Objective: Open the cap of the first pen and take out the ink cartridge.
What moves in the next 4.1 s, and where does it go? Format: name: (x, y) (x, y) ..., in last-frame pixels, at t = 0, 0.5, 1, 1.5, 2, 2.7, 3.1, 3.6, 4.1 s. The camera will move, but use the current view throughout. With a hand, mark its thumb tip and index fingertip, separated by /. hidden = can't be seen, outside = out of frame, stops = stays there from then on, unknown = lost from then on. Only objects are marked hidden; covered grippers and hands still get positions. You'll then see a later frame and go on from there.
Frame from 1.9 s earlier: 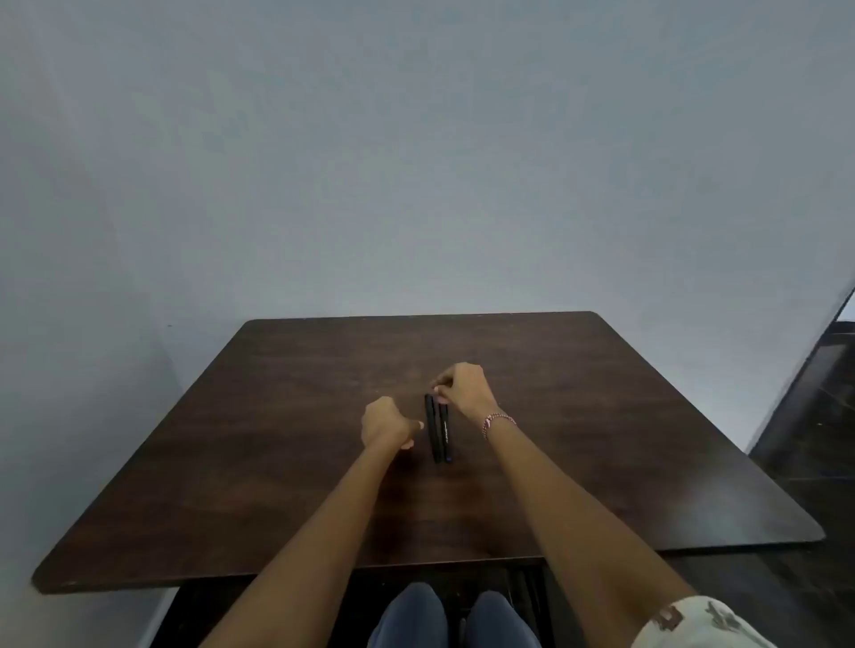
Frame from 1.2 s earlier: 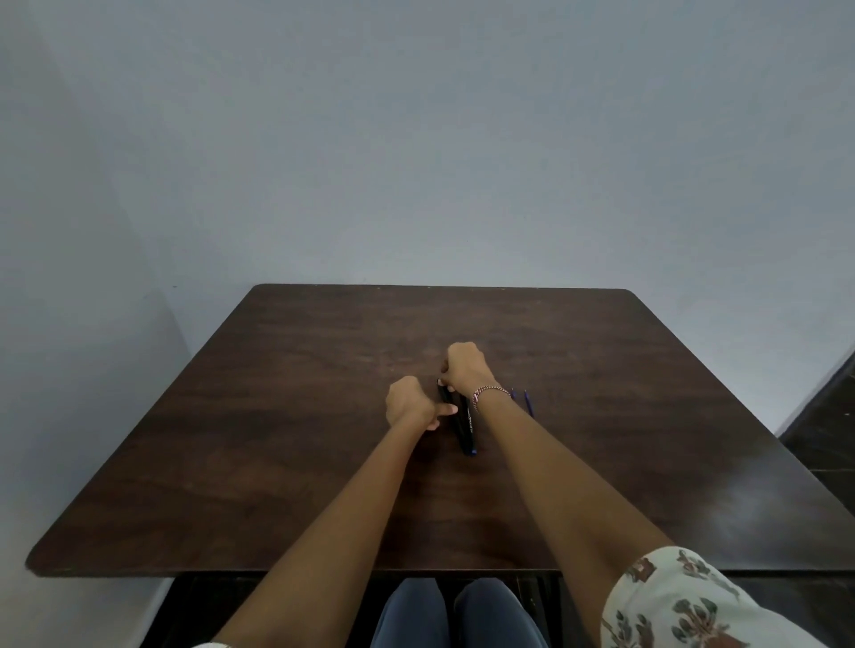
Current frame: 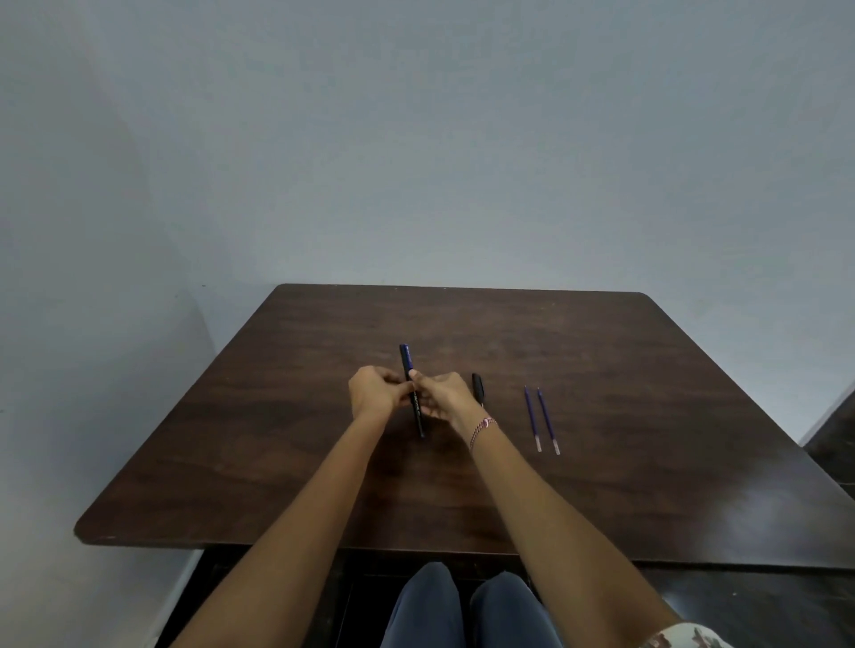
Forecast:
black pen barrel: (417, 412) (419, 430) (417, 418) (420, 421) (420, 405) (422, 418) (425, 419) (423, 409) (421, 408)
black pen cap: (406, 357) (409, 371) (405, 362) (407, 355) (392, 334) (380, 382) hidden hidden hidden
left hand: (414, 387)/(406, 385) (391, 366)/(402, 371) (405, 363)/(422, 362) (410, 358)/(418, 362) (394, 328)/(403, 328) (386, 382)/(366, 374) (385, 353)/(386, 356) (405, 371)/(412, 365) (401, 371)/(413, 363)
right hand: (410, 373)/(409, 388) (411, 389)/(406, 397) (413, 392)/(407, 406) (416, 394)/(414, 411) (413, 393)/(414, 397) (417, 393)/(424, 390) (418, 393)/(423, 392) (418, 400)/(419, 397) (414, 401)/(418, 399)

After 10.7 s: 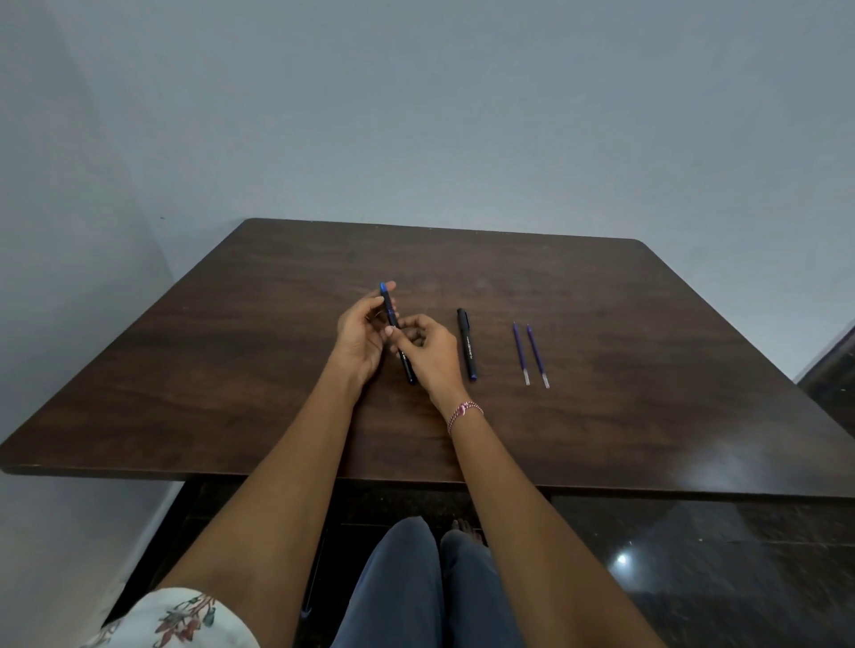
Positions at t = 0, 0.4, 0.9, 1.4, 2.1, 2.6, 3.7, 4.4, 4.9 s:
black pen grip with blue tip: (386, 299) (386, 301) (390, 300) (384, 302) (385, 302) (389, 295) (394, 283) (344, 286) (334, 320)
left hand: (381, 302)/(394, 288) (391, 301)/(385, 291) (388, 300)/(391, 288) (379, 295)/(392, 288) (377, 300)/(392, 286) (383, 295)/(391, 285) (397, 289)/(391, 273) (340, 292)/(334, 281) (331, 306)/(321, 313)
right hand: (387, 330)/(393, 329) (387, 331)/(392, 328) (387, 331)/(392, 328) (385, 333)/(391, 332) (384, 332)/(392, 330) (387, 328)/(394, 322) (394, 321)/(402, 311) (390, 319)/(397, 307) (390, 317)/(400, 303)

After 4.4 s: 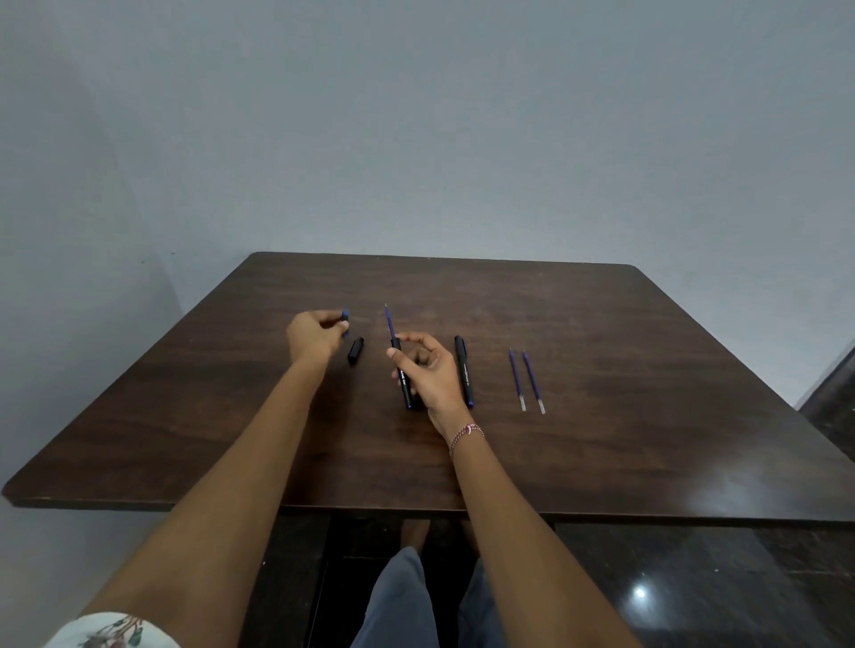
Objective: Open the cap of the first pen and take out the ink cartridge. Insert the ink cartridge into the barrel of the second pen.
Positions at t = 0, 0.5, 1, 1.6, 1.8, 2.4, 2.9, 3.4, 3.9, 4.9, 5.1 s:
black pen barrel: (402, 375) (403, 373) (404, 369) (401, 371) (400, 371) (398, 375) (397, 375) (398, 374) (400, 366) (407, 354) (400, 350)
black pen grip with blue tip: (345, 319) (335, 351) hidden hidden hidden (334, 353) stops
blue ink cartridge: (391, 329) (395, 326) (399, 326) (400, 324) (396, 316) (353, 293) (297, 362) (297, 375) stops
left hand: (341, 324)/(336, 314) (333, 338)/(323, 345) (392, 311)/(389, 316) (401, 298)/(395, 302) (394, 289)/(390, 291) (346, 262)/(343, 260) (316, 333)/(307, 335) (318, 349)/(302, 350) (376, 329)/(374, 332) (406, 360)/(404, 340) (403, 356)/(395, 339)
right hand: (389, 351)/(396, 339) (389, 349)/(398, 336) (390, 347)/(401, 332) (387, 350)/(401, 333) (385, 350)/(399, 335) (382, 356)/(394, 341) (382, 356)/(394, 342) (384, 354)/(395, 341) (394, 348)/(404, 335) (410, 338)/(415, 323) (414, 334)/(416, 321)

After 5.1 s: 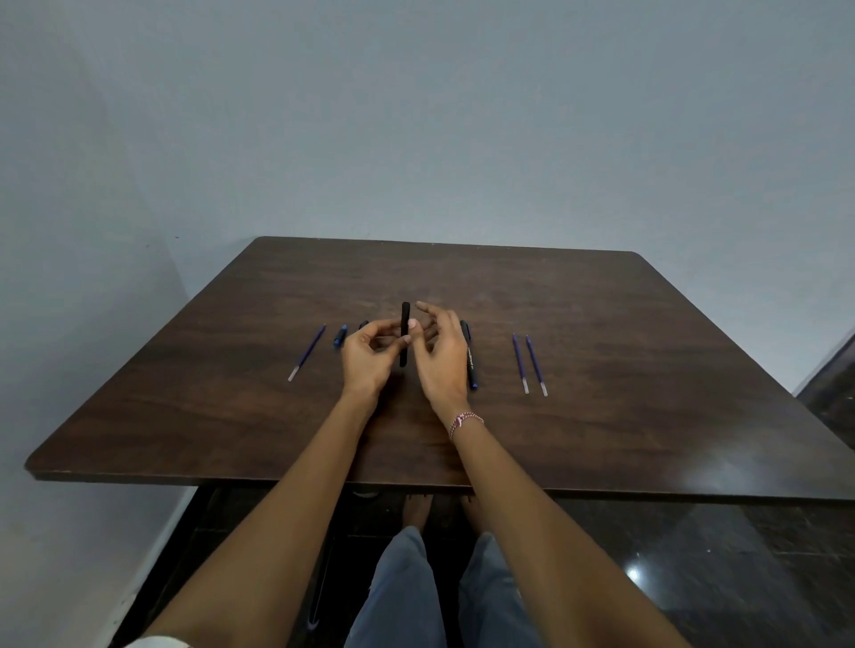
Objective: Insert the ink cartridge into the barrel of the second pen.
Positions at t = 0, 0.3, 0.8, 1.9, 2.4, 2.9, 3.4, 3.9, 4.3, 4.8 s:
black pen barrel: (405, 334) (405, 336) (410, 338) (421, 345) stops
blue ink cartridge: (520, 363) (520, 364) (520, 364) (495, 322) (494, 318) (495, 316) (483, 317) (449, 328) stops
left hand: (408, 340)/(400, 323) (411, 341)/(399, 326) (418, 346)/(408, 329) (423, 356)/(423, 336) stops
right hand: (419, 318)/(421, 305) (502, 319)/(500, 317) (521, 348)/(525, 348) (500, 320)/(502, 313) (501, 314)/(504, 308) (500, 314)/(505, 306) (486, 316)/(490, 308) (456, 323)/(455, 318) (469, 318)/(466, 316) (466, 315)/(466, 314)

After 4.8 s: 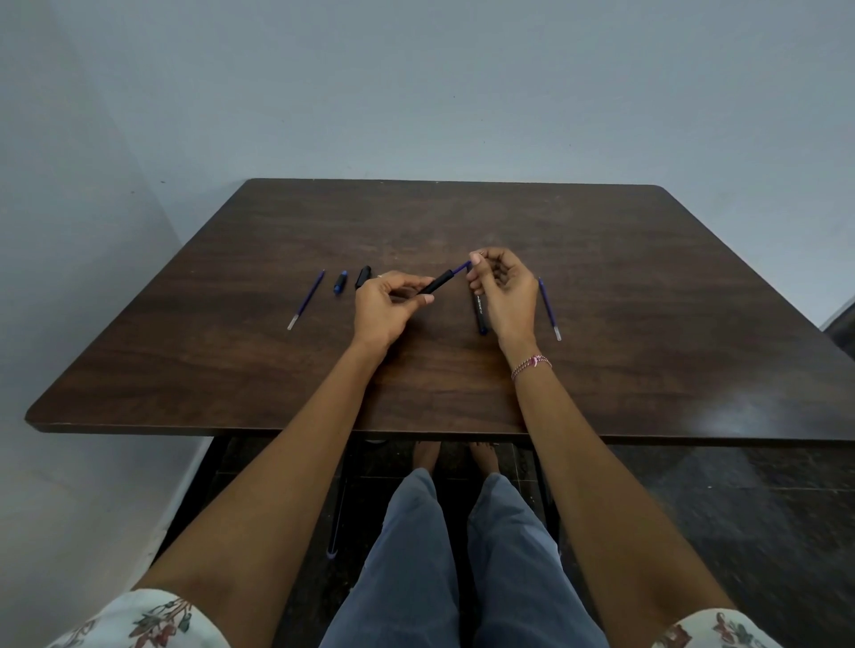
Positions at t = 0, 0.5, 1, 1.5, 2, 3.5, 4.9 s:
black pen barrel: (427, 289) (427, 287) (405, 274) (335, 265) (327, 264) (387, 275) (433, 293)
black pen grip with blue tip: (341, 282) (341, 282) (341, 282) (341, 282) (341, 282) (450, 246) (502, 245)
blue ink cartridge: (457, 269) (455, 265) (425, 244) (337, 229) (323, 227) (399, 241) (463, 272)
left hand: (431, 300)/(430, 279) (431, 299)/(430, 276) (407, 281)/(400, 265) (348, 271)/(332, 256) (338, 269)/(321, 258) (392, 286)/(384, 272) (435, 305)/(435, 285)
right hand: (475, 256)/(475, 254) (476, 255)/(470, 250) (488, 250)/(478, 248) (487, 250)/(476, 250) (409, 238)/(405, 240) (450, 246)/(457, 231) (504, 246)/(517, 231)

